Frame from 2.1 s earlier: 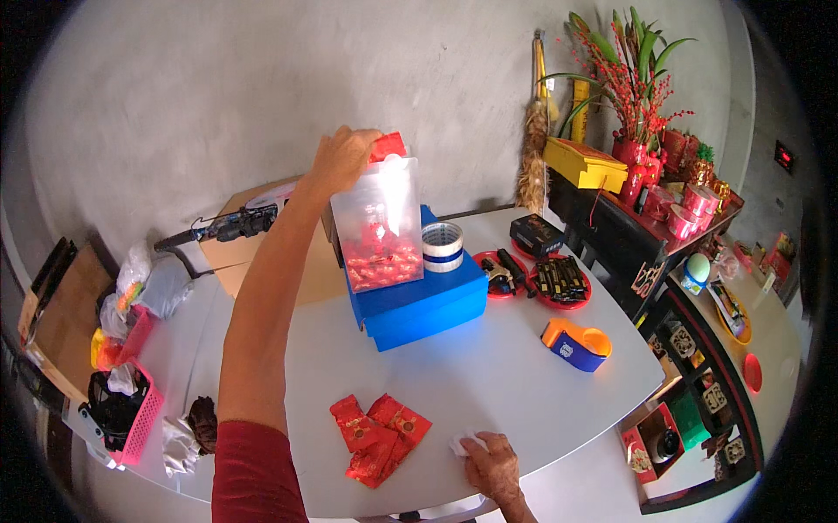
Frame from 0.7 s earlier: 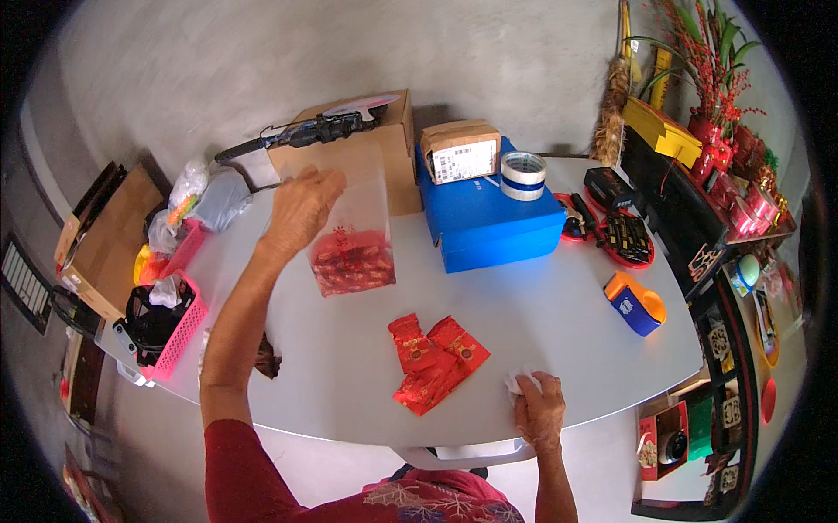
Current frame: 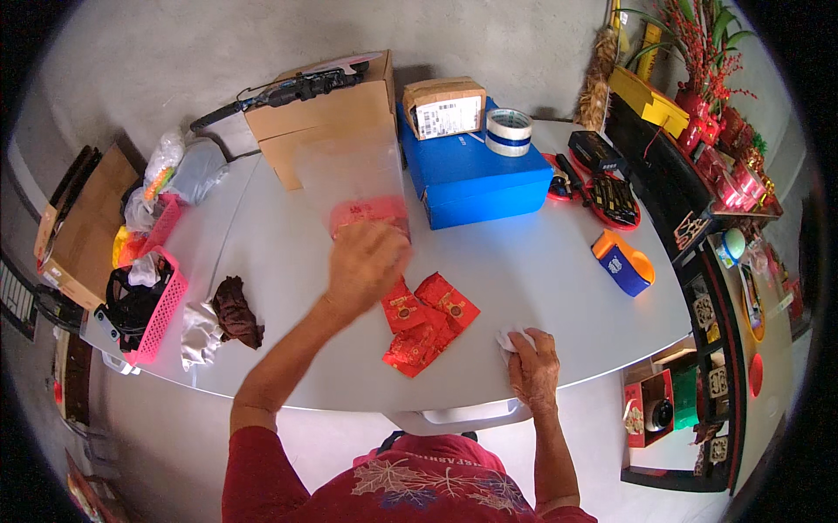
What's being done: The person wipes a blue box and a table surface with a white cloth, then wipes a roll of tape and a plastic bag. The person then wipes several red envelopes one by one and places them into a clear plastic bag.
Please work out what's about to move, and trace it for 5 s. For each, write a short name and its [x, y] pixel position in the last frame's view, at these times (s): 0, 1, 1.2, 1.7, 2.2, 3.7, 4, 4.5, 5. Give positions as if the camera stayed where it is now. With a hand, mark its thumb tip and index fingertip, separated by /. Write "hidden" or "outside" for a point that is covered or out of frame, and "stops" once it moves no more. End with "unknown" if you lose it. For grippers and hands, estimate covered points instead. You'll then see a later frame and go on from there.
white wiping cloth: [511, 340] [500, 325] [486, 327] [470, 344] [452, 344] [502, 342] [473, 330] [462, 313] [504, 349]
red foil packet: [448, 301] [483, 331] [474, 342] [471, 312] [452, 309] [473, 355] [462, 320] [455, 324] [449, 327]
left hand: [402, 259]/[402, 243] [470, 303]/[497, 302] [464, 309]/[499, 311] [440, 299]/[482, 293] [417, 298]/[460, 289] [454, 330]/[455, 325] [437, 335]/[469, 320] [434, 326]/[456, 315] [415, 312]/[431, 294]
right hand: [520, 354]/[515, 336] [502, 345]/[501, 325] [494, 339]/[490, 320] [476, 357]/[468, 340] [461, 361]/[450, 343] [481, 342]/[488, 322] [464, 357]/[470, 331] [462, 344]/[457, 315] [502, 365]/[499, 342]

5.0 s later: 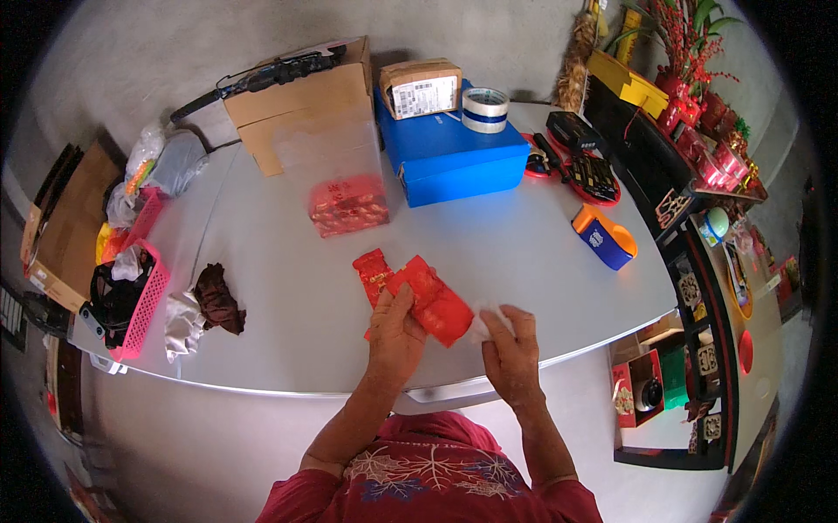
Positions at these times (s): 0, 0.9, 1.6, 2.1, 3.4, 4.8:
white wiping cloth: [487, 322] [477, 329] [498, 334] [466, 340] [489, 309] [473, 318]
red foil packet: [431, 301] [428, 287] [442, 310] [439, 302] [337, 162] [321, 146]
left hand: [395, 286]/[411, 269] [408, 294]/[410, 276] [434, 319]/[433, 303] [430, 310]/[418, 294] [307, 177]/[292, 183] [311, 134]/[321, 128]
right hand: [486, 339]/[482, 314] [476, 328]/[472, 310] [490, 321]/[493, 304] [451, 334]/[451, 324] [488, 310]/[486, 292] [475, 330]/[473, 310]

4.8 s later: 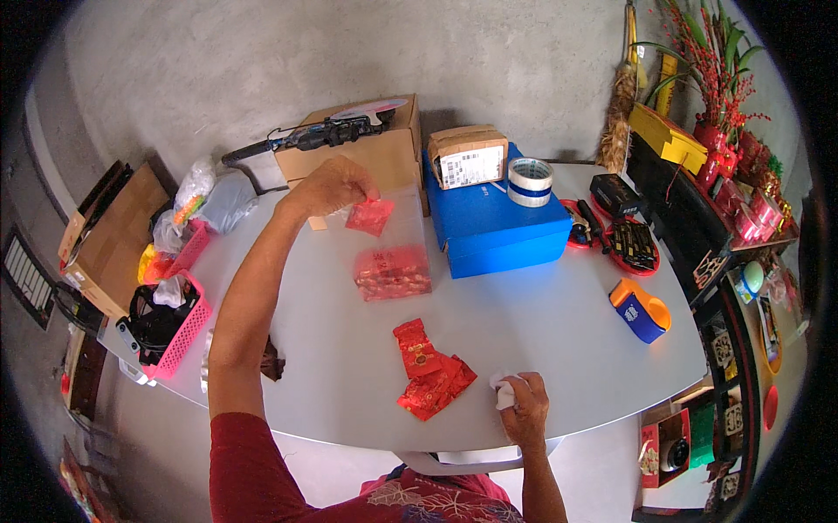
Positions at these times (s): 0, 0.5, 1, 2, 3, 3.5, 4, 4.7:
white wiping cloth: [504, 390] [505, 391] [503, 389] [522, 384] [527, 415] [519, 371] [561, 377] [546, 381]
red foil packet: [371, 214] [386, 243] stops
red foil packet: [416, 346] [416, 346] [416, 346] [471, 295] [531, 363] [544, 354] [539, 378] [529, 384]
left hand: [361, 203]/[370, 197] [357, 242]/[361, 236] [433, 401]/[410, 370] [469, 297]/[459, 286] [510, 347]/[527, 340] [508, 354]/[539, 352] [529, 361]/[538, 351] [524, 367]/[542, 359]
right hand: [505, 401]/[505, 382] [505, 401]/[506, 381] [503, 400]/[505, 380] [520, 376]/[522, 368] [524, 421]/[519, 404] [515, 395]/[514, 371] [554, 390]/[565, 362] [538, 395]/[553, 367]

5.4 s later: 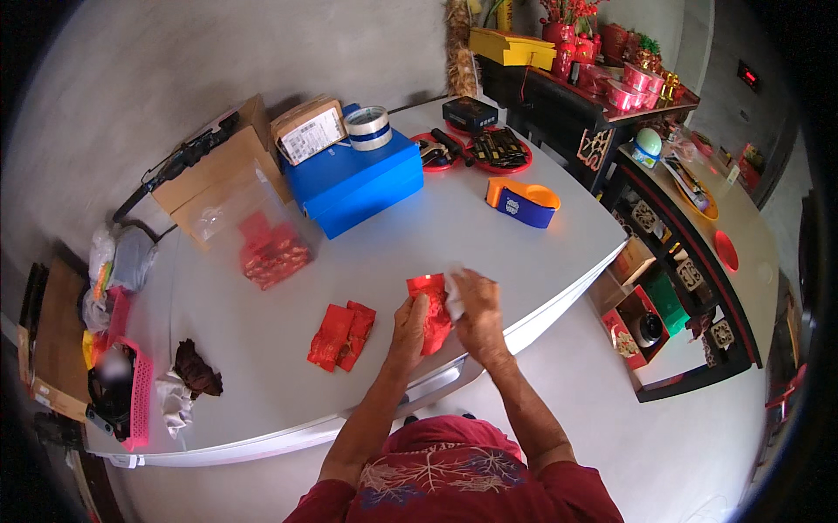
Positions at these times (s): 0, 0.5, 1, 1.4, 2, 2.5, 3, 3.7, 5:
white wiping cloth: [453, 295] [421, 345] [415, 336] [432, 332] [491, 295] [393, 310] [451, 307] [412, 337] [444, 313]
red foil packet: [429, 311] [413, 298] [414, 295] [431, 294] [452, 309] [419, 276] [400, 285] [386, 319] [410, 301]
left hand: [411, 293]/[436, 285] [385, 287]/[421, 284] [385, 286]/[427, 287] [407, 286]/[434, 273] [427, 328]/[427, 302] [387, 307]/[392, 292] [366, 306]/[373, 288] [386, 316]/[384, 303] [399, 309]/[393, 292]
right hand: [457, 306]/[454, 274] [430, 366]/[414, 343] [427, 358]/[408, 336] [447, 350]/[428, 333] [474, 292]/[468, 286] [400, 326]/[383, 302] [449, 280]/[441, 276] [424, 352]/[395, 325] [425, 302]/[420, 289]

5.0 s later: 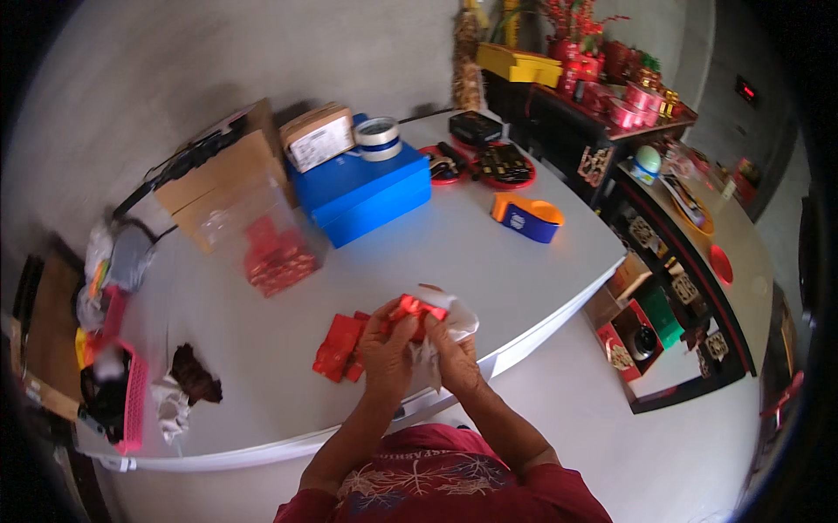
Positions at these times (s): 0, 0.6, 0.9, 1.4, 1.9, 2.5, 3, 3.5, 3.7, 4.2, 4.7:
white wiping cloth: [452, 324] [433, 323] [454, 320] [447, 333] [442, 334] [438, 333] [438, 335] [434, 332] [440, 324] [410, 323] [400, 362]
red foil packet: [416, 312] [390, 308] [214, 181] [252, 187] [244, 181] [266, 211] [275, 242] hidden hidden hidden hidden
red foil packet: [338, 346] [338, 346] [338, 346] [338, 346] [338, 346] [338, 346] [338, 346] [332, 337] [328, 324] [395, 345] [404, 362]
left hand: [408, 320]/[401, 303] [373, 315]/[362, 307] [211, 194]/[198, 176] [244, 178]/[245, 169] [234, 177]/[235, 165] [247, 197]/[247, 191] [301, 315]/[282, 290] [348, 356]/[316, 338] [354, 343]/[318, 328] [420, 359]/[400, 328] [385, 338]/[413, 326]
right hand: [433, 313]/[428, 300] [416, 313]/[413, 309] [439, 318]/[441, 308] [434, 331]/[438, 319] [433, 337]/[437, 323] [434, 333]/[434, 321] [430, 336]/[431, 322] [428, 333]/[429, 319] [433, 331]/[435, 309] [415, 332]/[399, 304] [415, 383]/[389, 367]

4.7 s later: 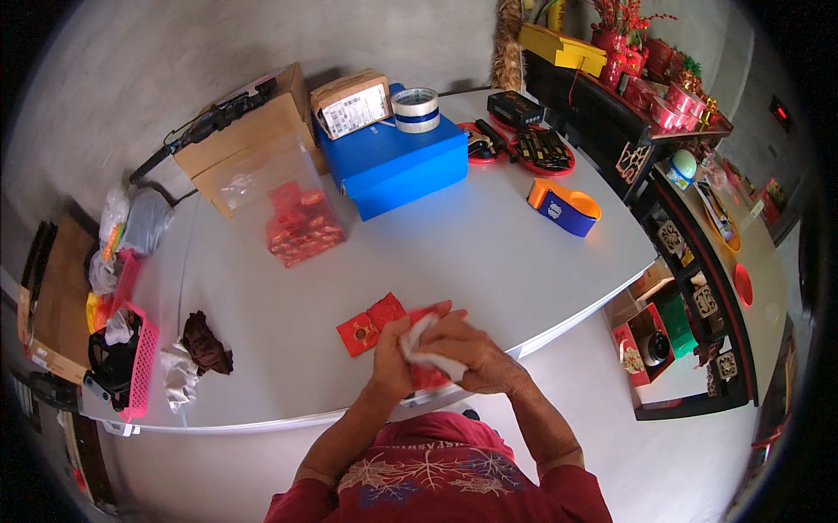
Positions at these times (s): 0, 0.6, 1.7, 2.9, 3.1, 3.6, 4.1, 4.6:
white wiping cloth: [426, 346] [486, 330] [435, 310] [440, 322] [461, 294] [486, 271] [430, 344] [427, 330]
red foil packet: [429, 346] [423, 310] [410, 282] [427, 298] [432, 308] [435, 309] [416, 293] [406, 292]
left hand: [412, 319]/[442, 309] [380, 265]/[419, 254] [398, 282]/[433, 265] [410, 296]/[432, 287] [410, 296]/[439, 285] [409, 294]/[439, 286] [389, 286]/[426, 284] [378, 294]/[412, 285]
right hand: [438, 370]/[415, 351] [467, 346]/[463, 323] [434, 334]/[430, 303] [441, 343]/[434, 310] [455, 320]/[454, 286] [470, 293]/[470, 263] [438, 367]/[418, 334] [442, 355]/[425, 321]

